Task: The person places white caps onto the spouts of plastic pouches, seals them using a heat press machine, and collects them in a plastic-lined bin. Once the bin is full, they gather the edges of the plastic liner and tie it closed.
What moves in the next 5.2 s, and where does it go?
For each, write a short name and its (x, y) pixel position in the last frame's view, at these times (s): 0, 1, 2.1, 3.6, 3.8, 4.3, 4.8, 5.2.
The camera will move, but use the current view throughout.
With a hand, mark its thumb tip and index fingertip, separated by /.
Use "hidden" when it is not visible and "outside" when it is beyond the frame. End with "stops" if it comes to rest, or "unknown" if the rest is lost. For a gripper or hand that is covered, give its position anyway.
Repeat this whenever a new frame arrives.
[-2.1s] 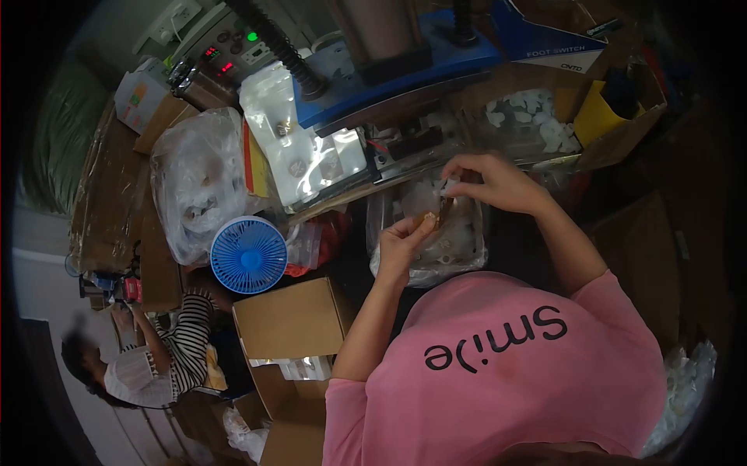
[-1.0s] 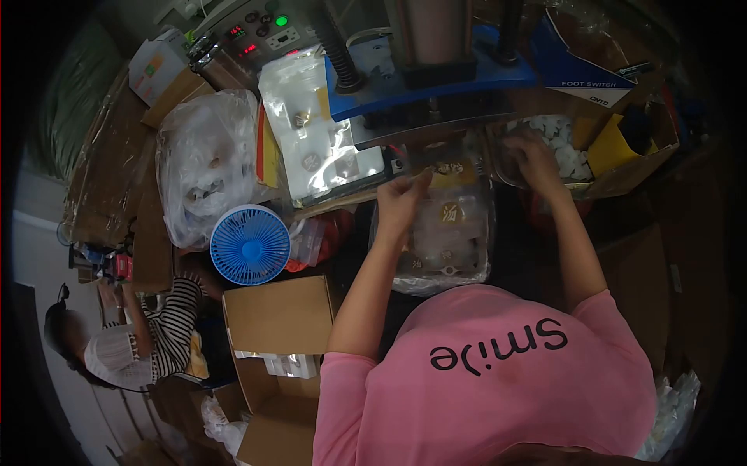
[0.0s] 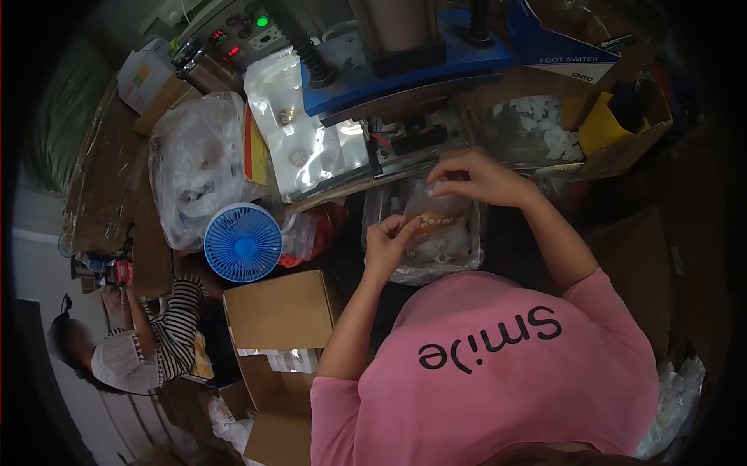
clear pouch with gold label: (434, 217) (451, 206) (424, 184) hidden hidden hidden hidden hidden
clear pouch with gold label: (320, 148) (320, 148) (318, 153) (441, 178) (438, 179) (434, 179) hidden hidden
clear pouch with gold label: hidden hidden hidden (320, 144) (320, 144) (324, 154) (432, 213) (439, 194)
white plastic spout cap: (434, 189) (452, 156) hidden hidden hidden hidden hidden hidden
white plastic spout cap: hidden hidden hidden hidden hidden hidden (437, 186) (423, 137)
left hand: (417, 224)/(418, 226) (436, 199)/(441, 203) (345, 193)/(332, 175) (419, 164)/(424, 174) (406, 157)/(412, 163) (336, 191)/(332, 175) (414, 219)/(411, 218) (418, 175)/(421, 180)
right hand: (442, 194)/(434, 181) (459, 151)/(448, 143) (512, 131)/(505, 128) (497, 158)/(494, 134) (517, 128)/(517, 111) (495, 124)/(497, 115) (449, 187)/(439, 174) (477, 151)/(473, 122)

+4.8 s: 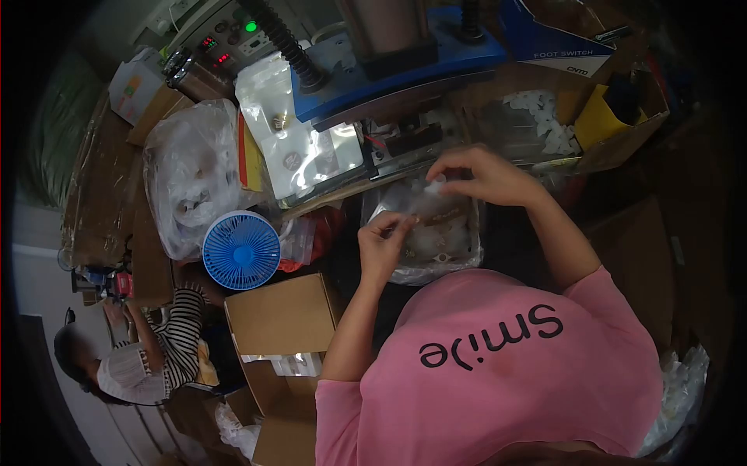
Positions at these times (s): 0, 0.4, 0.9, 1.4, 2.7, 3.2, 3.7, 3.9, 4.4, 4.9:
clear pouch with gold label: (430, 213) (436, 194) (425, 179) (425, 179) (425, 222) hidden hidden hidden hidden hidden
clear pouch with gold label: (315, 151) (315, 151) (315, 151) (312, 157) (315, 159) (430, 215) (432, 181) (427, 179) (427, 179) hidden
clear pouch with gold label: hidden hidden hidden hidden hidden (312, 156) (312, 156) (312, 156) (363, 183) (426, 208)
white plastic spout cap: (434, 186) (418, 137) (415, 135) (413, 134) hidden hidden hidden hidden hidden hidden
white plastic spout cap: hidden hidden hidden hidden hidden hidden hidden hidden (470, 135) (418, 152)
left hand: (412, 221)/(409, 219) (414, 176)/(417, 181) (361, 156)/(343, 145) (316, 191)/(312, 180) (307, 192)/(303, 190) (417, 223)/(417, 224) (408, 162)/(415, 169) (386, 160)/(381, 165) (355, 201)/(354, 198) (408, 197)/(410, 200)
right hand: (446, 187)/(435, 175) (473, 149)/(468, 120) (505, 120)/(507, 100) (518, 126)/(517, 114) (438, 240)/(417, 211) (438, 195)/(428, 179) (493, 124)/(495, 113) (488, 123)/(490, 115) (473, 136)/(471, 125) (437, 161)/(436, 137)

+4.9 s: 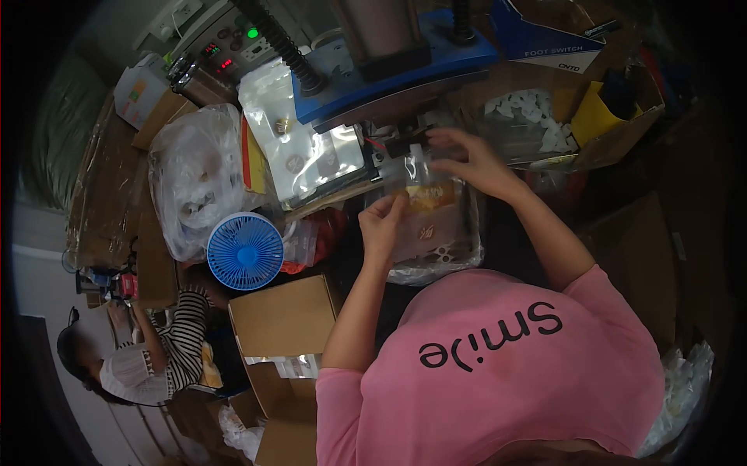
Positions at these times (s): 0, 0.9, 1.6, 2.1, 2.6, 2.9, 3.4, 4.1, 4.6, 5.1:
clear pouch with gold label: (425, 207) (429, 178) hidden hidden hidden hidden hidden hidden hidden hidden
clear pouch with gold label: (317, 154) (324, 162) (432, 212) (436, 180) (433, 178) (433, 178) hidden hidden hidden hidden
clear pouch with gold label: hidden hidden (316, 152) (316, 152) (323, 167) (395, 185) (430, 197) (430, 174) hidden hidden
clear pouch with gold label: hidden hidden hidden hidden hidden (316, 152) (316, 152) (329, 166) (419, 203) (428, 187)
white plastic spout cap: hidden hidden (433, 177) (426, 165) (418, 153) (414, 147) hidden hidden hidden hidden
white plastic spout cap: hidden hidden hidden hidden hidden (453, 147) (414, 142) hidden hidden hidden
white plastic spout cap: hidden hidden hidden hidden hidden hidden hidden hidden (449, 169) (410, 132)
left hand: (407, 197)/(410, 200) (330, 202)/(324, 187) (416, 220)/(420, 223) (406, 160)/(411, 165) (329, 199)/(322, 189) (380, 212)/(380, 208) (411, 179)/(415, 184) (351, 201)/(333, 177) (403, 221)/(400, 221) (409, 175)/(413, 184)
right hand: (434, 161)/(433, 137) (505, 126)/(500, 115) (431, 186)/(427, 168) (506, 115)/(503, 104) (492, 123)/(493, 121) (461, 153)/(458, 142) (463, 148)/(456, 121) (508, 124)/(507, 116) (455, 164)/(454, 146) (480, 140)/(479, 119)

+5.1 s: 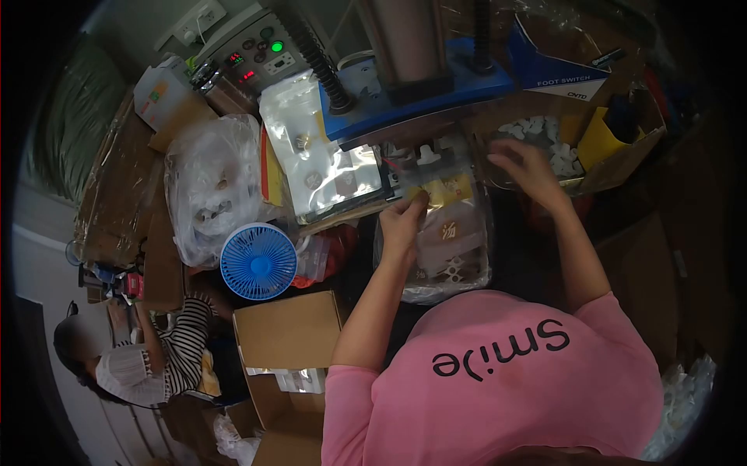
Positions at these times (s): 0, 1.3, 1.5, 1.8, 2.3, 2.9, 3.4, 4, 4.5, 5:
clear pouch with gold label: (334, 170) (436, 233) (443, 235) (445, 203) (444, 196) hidden hidden hidden hidden hidden
clear pouch with gold label: hidden (333, 169) (333, 169) (333, 169) (333, 169) (442, 230) (448, 207) (435, 205) (456, 208) hidden
white plastic spout cap: hidden (447, 217) (443, 200) (425, 151) hidden hidden hidden hidden hidden hidden
white plastic spout cap: hidden hidden hidden hidden hidden (455, 202) (430, 152) hidden hidden hidden
left hand: (425, 196)/(428, 205) (430, 245)/(427, 244) (432, 238)/(433, 238) (429, 188)/(432, 196) (370, 203)/(345, 183) (419, 237)/(418, 237) (427, 190)/(432, 194) (330, 177)/(314, 169) (336, 186)/(323, 174) (337, 186)/(325, 174)
right hand: (493, 165)/(492, 145) (452, 219)/(446, 208) (452, 211)/(440, 191) (504, 161)/(504, 141) (515, 149)/(514, 145) (454, 205)/(456, 194) (482, 161)/(481, 142) (456, 243)/(443, 206) (421, 253)/(407, 241) (419, 307)/(397, 293)

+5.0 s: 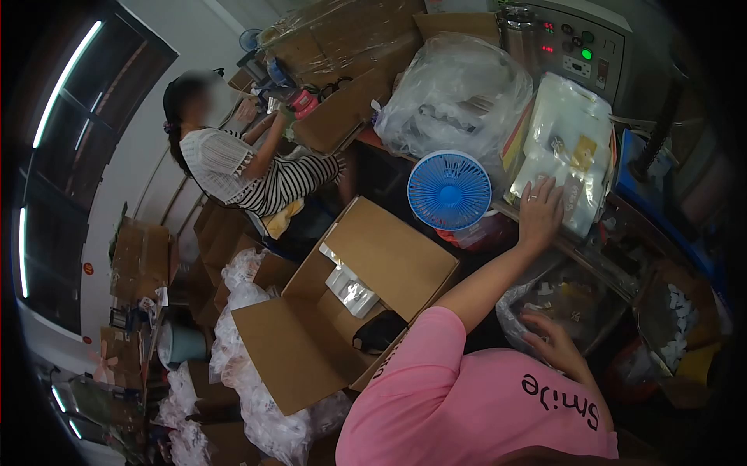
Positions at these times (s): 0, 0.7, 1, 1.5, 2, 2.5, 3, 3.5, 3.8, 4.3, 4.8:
clear pouch with gold label: (565, 177) (565, 177) (565, 177) (565, 177) (561, 180) (589, 293) (591, 314) (585, 315) (591, 318) (606, 299) (609, 295)
clear pouch with gold label: hidden hidden hidden hidden hidden (562, 187) (562, 187) (562, 187) (562, 187) (562, 187) (557, 206)
white plastic spout cap: hidden hidden hidden hidden hidden (641, 314) (620, 323) (620, 312) (622, 290) hidden hidden
left hand: (559, 205)/(559, 188) (558, 203)/(559, 189) (560, 204)/(559, 191) (565, 209)/(561, 183) (548, 219)/(553, 207) (585, 287)/(587, 286) (589, 307)/(589, 310) (577, 310)/(575, 307) (587, 302)/(584, 303) (610, 267)/(605, 274) (550, 226)/(554, 222)
right hand: (525, 346)/(522, 321) (538, 324)/(544, 308) (552, 348)/(557, 320) (671, 309)/(682, 299) (670, 305)/(673, 296) (651, 310)/(655, 294) (625, 321)/(624, 318) (623, 315)/(627, 306) (621, 301)/(628, 284) (677, 311)/(684, 304) (670, 306)/(673, 301)

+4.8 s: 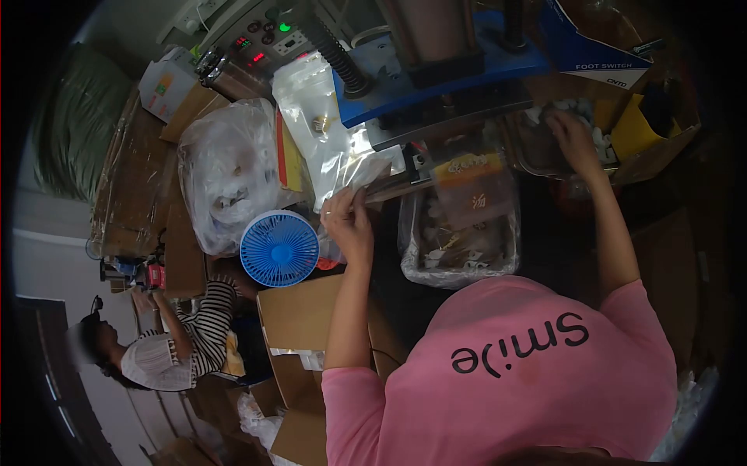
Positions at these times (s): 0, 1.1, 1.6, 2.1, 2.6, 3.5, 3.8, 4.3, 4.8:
clear pouch with gold label: (362, 169) (476, 186) (472, 182) hidden hidden hidden hidden hidden hidden
clear pouch with gold label: hidden (356, 156) (358, 167) (470, 221) (478, 184) (473, 185) (473, 185) hidden hidden
clear pouch with gold label: hidden hidden hidden (356, 158) (356, 158) (362, 169) (452, 207) (472, 204) (468, 185)
white plastic spout cap: hidden hidden (534, 128) (484, 200) (454, 133) (467, 161) (471, 171) hidden hidden
white plastic spout cap: hidden hidden hidden hidden hidden hidden (503, 164) (457, 147) hidden
left hand: (362, 197)/(362, 190) (445, 163)/(450, 167) (370, 203)/(364, 188) (454, 230)/(453, 226) (452, 168)/(455, 174) (364, 197)/(363, 192) (440, 219)/(440, 217) (452, 187)/(455, 189) (409, 158)/(393, 148)
right hand: (548, 124)/(548, 116) (549, 114)/(545, 106) (534, 127)/(536, 119) (493, 199)/(485, 184) (540, 146)/(536, 125) (563, 126)/(564, 124) (509, 151)/(505, 148) (505, 141)/(496, 132) (541, 120)/(542, 110)

